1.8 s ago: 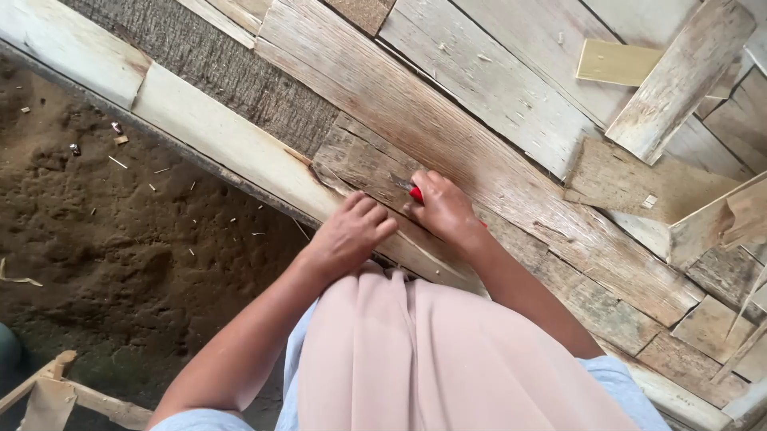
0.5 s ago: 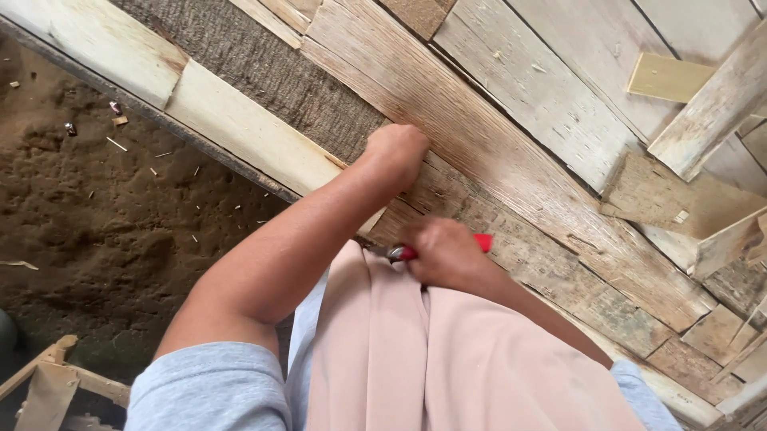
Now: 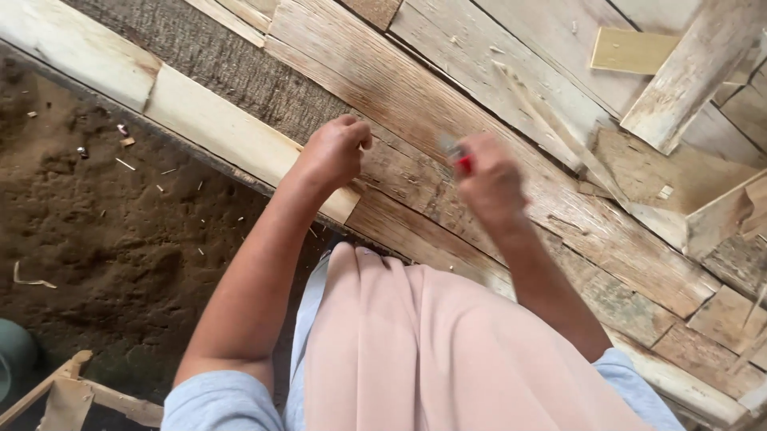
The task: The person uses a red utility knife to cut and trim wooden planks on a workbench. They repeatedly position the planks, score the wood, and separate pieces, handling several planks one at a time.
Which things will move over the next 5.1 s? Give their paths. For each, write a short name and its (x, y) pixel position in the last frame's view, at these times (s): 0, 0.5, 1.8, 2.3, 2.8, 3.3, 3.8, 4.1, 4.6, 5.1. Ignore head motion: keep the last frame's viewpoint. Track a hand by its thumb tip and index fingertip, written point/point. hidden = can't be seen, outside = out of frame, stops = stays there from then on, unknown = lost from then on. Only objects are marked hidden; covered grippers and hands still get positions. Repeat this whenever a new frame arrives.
red utility knife: (467, 166) (381, 168) (403, 158) (401, 207) (398, 205) (422, 203) (470, 248) (602, 242) (568, 254) (569, 262)
left hand: (359, 155)/(364, 149) (339, 173)/(336, 173) (372, 199)/(374, 170) (376, 196)/(384, 164) (374, 193)/(388, 166) (366, 192)/(365, 186) (439, 204)/(438, 204) (520, 227)/(540, 215) (512, 256)/(526, 218) (508, 254)/(523, 217)
right hand: (458, 163)/(455, 150) (374, 179)/(372, 163) (388, 161)/(396, 159) (398, 210)/(402, 206) (405, 213)/(405, 210) (417, 208)/(421, 205) (439, 238)/(453, 210) (593, 214)/(606, 210) (550, 254)/(562, 245) (552, 270)/(568, 247)

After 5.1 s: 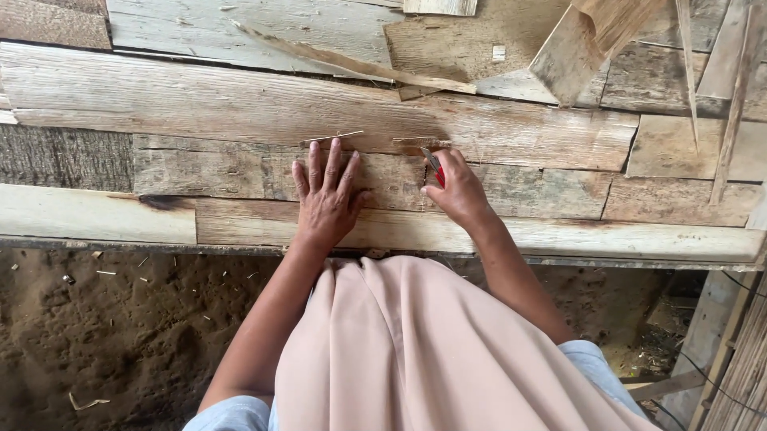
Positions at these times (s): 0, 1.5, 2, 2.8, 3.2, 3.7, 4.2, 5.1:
red utility knife: (439, 175) (452, 181) (460, 192) (430, 194) (428, 200) (457, 198) (468, 179) (437, 229)
left hand: (370, 197)/(359, 155) (382, 193)/(394, 161) (417, 208)/(427, 180) (416, 200)/(433, 168) (414, 201)/(434, 167) (417, 207)/(433, 162) (415, 203)/(428, 160) (404, 202)/(415, 181)
right hand: (426, 191)/(430, 160) (437, 190)/(444, 173) (453, 195)/(460, 181) (433, 205)/(436, 194) (435, 212)/(441, 185) (453, 201)/(457, 192) (460, 197)/(461, 165) (428, 193)/(434, 193)

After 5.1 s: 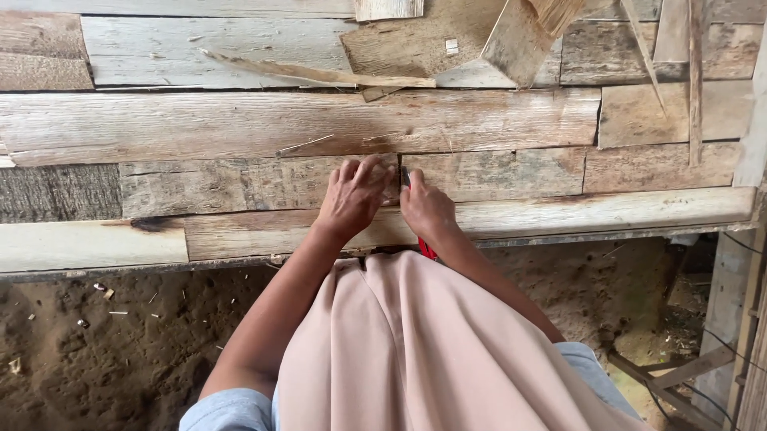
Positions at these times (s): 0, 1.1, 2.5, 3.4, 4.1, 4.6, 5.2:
red utility knife: (418, 221) (400, 211) (407, 236) (398, 224) (407, 235) (406, 248) (407, 243)
right hand: (404, 188)/(411, 188) (406, 220)/(411, 202) (397, 187)/(404, 180) (398, 216)/(405, 208) (393, 189)/(401, 188) (397, 212)/(404, 206) (403, 204)/(408, 202)

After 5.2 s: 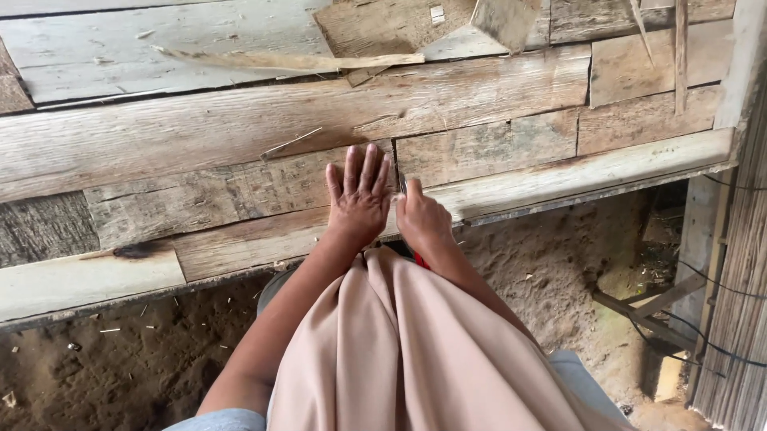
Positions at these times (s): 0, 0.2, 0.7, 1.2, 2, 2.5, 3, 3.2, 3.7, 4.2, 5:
red utility knife: (413, 233) (413, 229) (415, 249) (426, 241) (418, 244) (420, 246) (417, 230) (420, 238) (418, 249) (423, 175) (472, 164)
left hand: (390, 194)/(389, 159) (392, 195)/(389, 159) (394, 195)/(389, 158) (391, 195)/(389, 160) (393, 194)/(388, 158) (394, 193)/(388, 158) (391, 199)/(388, 160) (391, 196)/(389, 160) (393, 195)/(388, 158) (388, 200)/(388, 161) (412, 192)/(409, 153)
right hand: (405, 195)/(409, 190) (394, 183)/(402, 182) (403, 211)/(407, 203) (409, 204)/(415, 200) (404, 210)/(408, 204) (405, 214)/(410, 210) (397, 185)/(404, 181) (401, 192)/(405, 188) (400, 214)/(407, 209) (416, 194)/(424, 173) (459, 182)/(472, 161)

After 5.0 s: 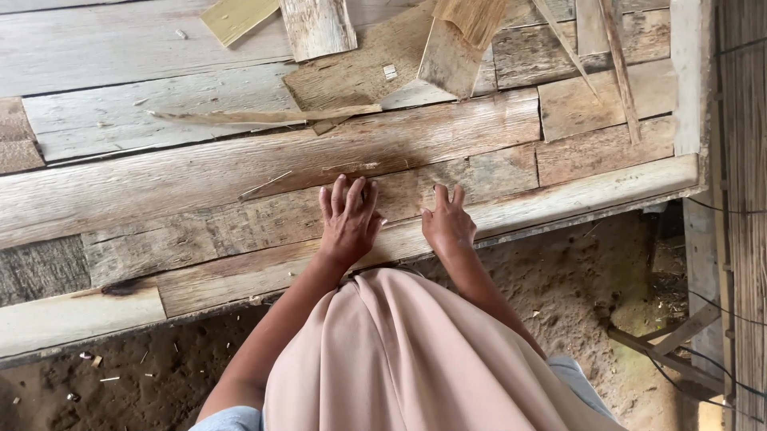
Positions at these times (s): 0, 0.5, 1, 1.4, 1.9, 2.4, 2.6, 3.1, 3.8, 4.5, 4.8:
red utility knife: (436, 195) (383, 198) (397, 218) (398, 217) (398, 209) (367, 200) (361, 204) (241, 236) (218, 220) (272, 224) (272, 224)
left hand: (381, 223)/(374, 187) (353, 220)/(332, 190) (342, 224)/(318, 195) (344, 226)/(319, 195) (345, 227)/(322, 195) (345, 229)/(322, 196) (333, 230)/(311, 200) (212, 260)/(183, 242) (182, 250)/(152, 238) (246, 201)/(254, 186) (269, 193)/(267, 188)
right hand: (425, 212)/(436, 193) (383, 206)/(387, 197) (365, 214)/(365, 207) (370, 215)/(370, 210) (369, 207)/(370, 201) (354, 206)/(349, 189) (348, 212)/(340, 189) (245, 236)/(230, 222) (222, 224)/(213, 208) (325, 179)/(315, 172) (346, 170)/(344, 164)

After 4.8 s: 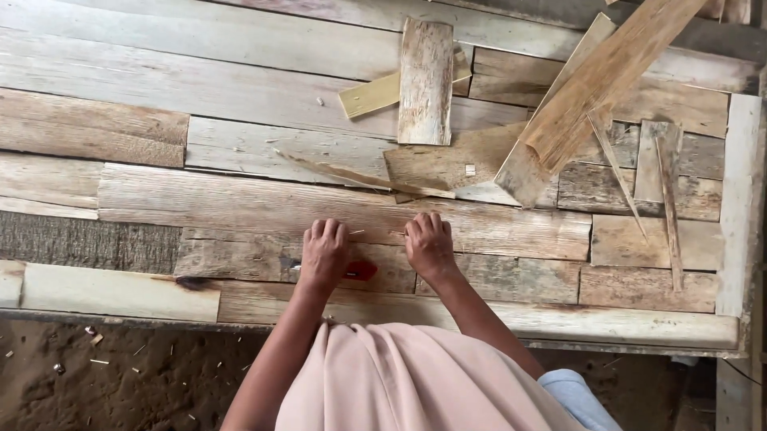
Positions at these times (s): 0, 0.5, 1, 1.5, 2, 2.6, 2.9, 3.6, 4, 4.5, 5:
long thin curved wood sliver: (363, 178) (342, 169) (318, 162) (313, 158) (404, 167) (649, 208) (654, 218) stops
short whitish plank: (425, 83) (425, 83) (425, 80) (371, 95) (368, 107) stops
wide tan plank: (461, 162) (461, 162) (461, 162) (461, 162) (461, 162) (461, 162) (461, 162) (490, 158) (479, 153) (386, 167) (298, 233)
pair of long orange-brown planks: (599, 90) (599, 90) (599, 90) (599, 90) (599, 90) (599, 90) (613, 92) (647, 88) (656, 80) (566, 103) (198, 208)
tiny pale wood splinter: (355, 232) (366, 188) hidden hidden hidden hidden hidden hidden hidden hidden hidden
small square wood chip: (470, 170) (470, 170) (470, 170) (470, 170) (470, 170) (470, 170) (470, 170) (470, 170) (486, 163) (379, 184) hidden
left hand: (342, 241)/(343, 237) (369, 194)/(370, 189) (353, 159)/(365, 165) (353, 165)/(367, 167) (441, 201)/(440, 184) (537, 228)/(510, 217) (516, 195)/(510, 196) (495, 181)/(486, 187) (507, 176)/(503, 173) (396, 199)/(383, 190) (281, 244)/(289, 257)
right hand: (409, 240)/(411, 236) (403, 189)/(407, 182) (438, 132)/(451, 115) (409, 145)/(422, 135) (441, 223)/(431, 210) (656, 240)/(688, 230) (576, 182)/(575, 181) (593, 178)/(587, 178) (612, 169)/(611, 172) (569, 210)/(574, 201) (399, 234)/(401, 224)

